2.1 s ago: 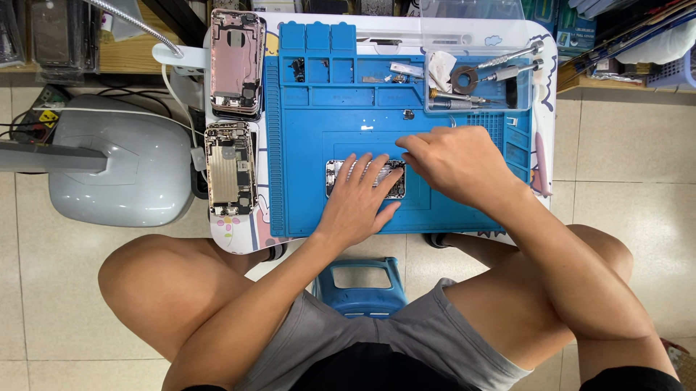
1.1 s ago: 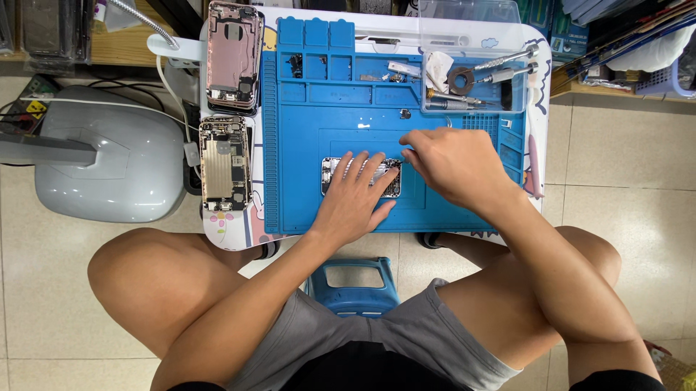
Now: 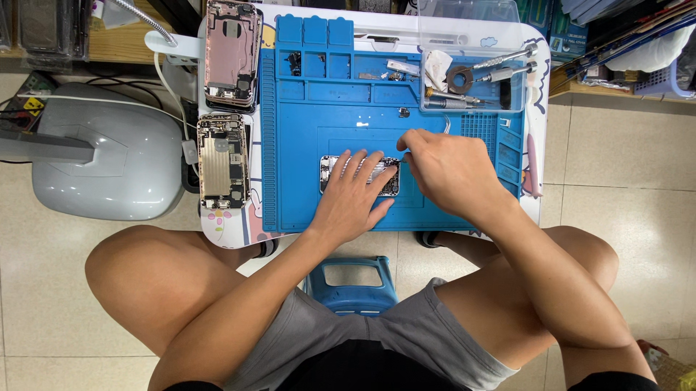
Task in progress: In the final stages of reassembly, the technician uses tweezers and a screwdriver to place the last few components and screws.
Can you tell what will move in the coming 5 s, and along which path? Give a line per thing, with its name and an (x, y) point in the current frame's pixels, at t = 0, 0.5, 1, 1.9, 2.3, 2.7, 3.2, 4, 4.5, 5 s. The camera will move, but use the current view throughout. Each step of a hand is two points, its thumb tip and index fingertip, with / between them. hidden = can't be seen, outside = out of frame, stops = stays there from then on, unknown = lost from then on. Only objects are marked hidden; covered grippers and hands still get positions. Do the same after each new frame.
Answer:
blue precision screwdriver: (402, 160) hidden hidden (407, 163) (477, 120) (547, 78) (637, 126) (672, 143) (646, 134) (496, 171)
left hand: (393, 200)/(395, 167) (393, 200)/(395, 169) (393, 200)/(396, 169) (392, 199)/(394, 168) (392, 201)/(395, 170) (400, 218)/(395, 176) (340, 116)/(324, 129) (334, 104)/(324, 118) (339, 107)/(328, 119) (347, 134)/(348, 136)
right hand: (413, 150)/(410, 154) (410, 148)/(410, 154) (413, 151)/(415, 163) (420, 143)/(422, 140) (474, 114)/(465, 105) (560, 70)/(551, 73) (660, 122)/(636, 120) (681, 145)/(660, 137) (682, 162)/(658, 139) (518, 157)/(488, 161)

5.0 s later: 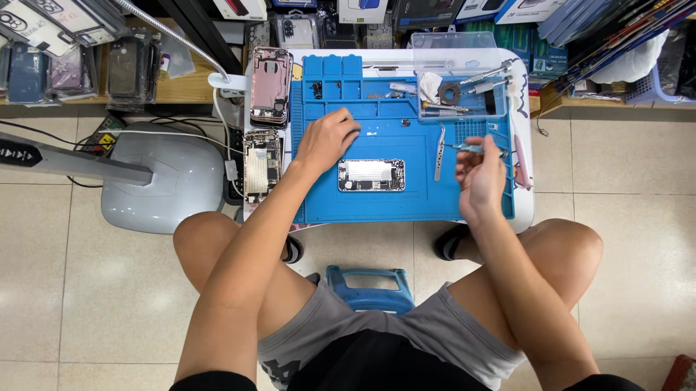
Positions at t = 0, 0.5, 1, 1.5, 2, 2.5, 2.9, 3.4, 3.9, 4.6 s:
blue precision screwdriver: (476, 149) (456, 145) (450, 142) (440, 133) (455, 121) (457, 138) (460, 142) (460, 143) (460, 142) (431, 142)
left hand: (356, 131)/(357, 133) (363, 121)/(363, 123) (362, 123)/(365, 126) (363, 125)/(367, 130) (370, 113)/(368, 116) (397, 138)/(401, 138) (408, 140)/(411, 142) (412, 143)/(414, 143) (411, 143)/(415, 142) (389, 190)/(391, 160)
right hand: (492, 135)/(469, 142) (469, 134)/(449, 140) (461, 130)/(441, 139) (443, 120)/(428, 133) (460, 110)/(442, 119) (453, 132)/(447, 135) (445, 137)/(446, 139) (442, 139)/(443, 140) (441, 137)/(443, 139) (418, 137)/(420, 146)

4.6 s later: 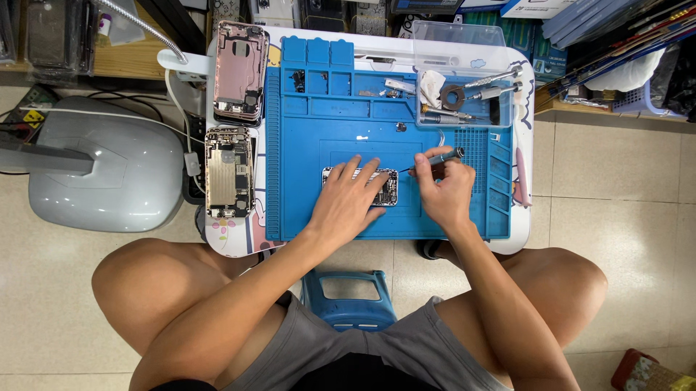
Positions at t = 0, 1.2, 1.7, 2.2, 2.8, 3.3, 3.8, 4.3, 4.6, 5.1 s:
blue precision screwdriver: (435, 161) (422, 158) (422, 158) (422, 161) (416, 166) (408, 169) (404, 169) (404, 170) (403, 171) (408, 167)
right hand: (420, 154)/(421, 163) (405, 156)/(409, 162) (405, 157)/(410, 162) (405, 158)/(410, 164) (397, 163)/(398, 161) (408, 160)/(406, 157) (408, 157)/(405, 156) (408, 156)/(405, 150) (408, 159)/(404, 149) (413, 157)/(407, 148)

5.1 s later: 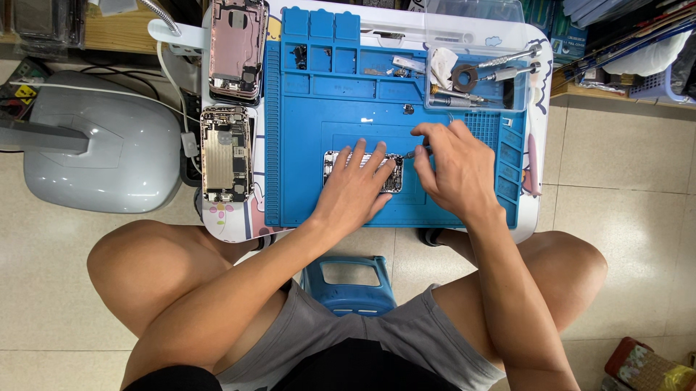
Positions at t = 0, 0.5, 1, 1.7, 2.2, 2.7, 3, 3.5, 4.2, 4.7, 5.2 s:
right hand: (420, 143)/(415, 133) (414, 144)/(410, 137) (415, 143)/(409, 130) (420, 141)/(414, 137) (412, 144)/(413, 143) (410, 142)/(416, 148) (420, 149)/(422, 149) (411, 147)/(417, 153) (414, 147)/(418, 151) stops

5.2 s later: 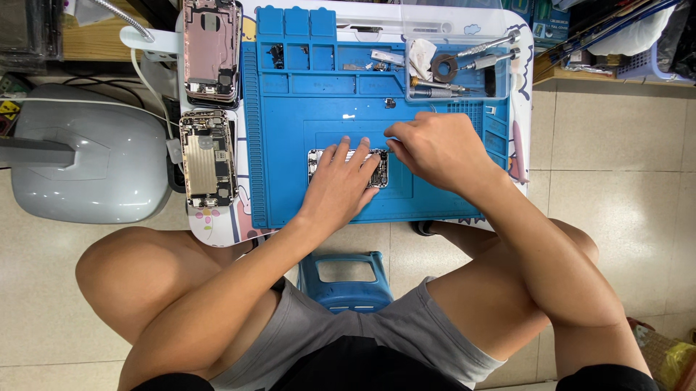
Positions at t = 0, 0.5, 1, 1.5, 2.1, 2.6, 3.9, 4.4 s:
blue precision screwdriver: (389, 149) (388, 149) (388, 151) (384, 150) (390, 152) (428, 118) (393, 118) (391, 117)
right hand: (398, 140)/(405, 143) (394, 138)/(397, 141) (397, 141)/(402, 145) (392, 141)/(392, 146) (394, 146)/(394, 137) (418, 115)/(417, 108) (380, 115)/(377, 105) (378, 115)/(373, 104)

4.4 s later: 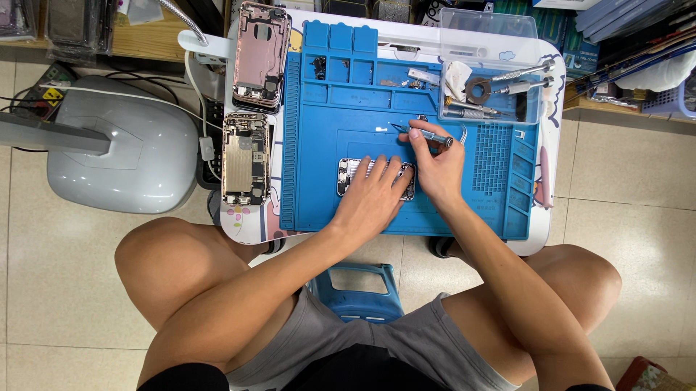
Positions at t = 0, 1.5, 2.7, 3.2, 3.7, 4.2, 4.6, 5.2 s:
blue precision screwdriver: (424, 134) (475, 158) (474, 158) (473, 157) (473, 157) (477, 150) (467, 147) (439, 164)
left hand: (401, 200)/(408, 172) (423, 159)/(424, 149) (424, 157)/(423, 149) (421, 160)/(423, 153) (422, 159)/(424, 153) (422, 161)/(426, 150) (395, 194)/(398, 169) (394, 201)/(398, 175)
right hand: (412, 130)/(408, 120) (452, 153)/(456, 150) (448, 154)/(452, 151) (451, 153)/(452, 150) (448, 152)/(451, 150) (459, 145)/(458, 145) (449, 144)/(445, 145) (422, 163)/(424, 166)

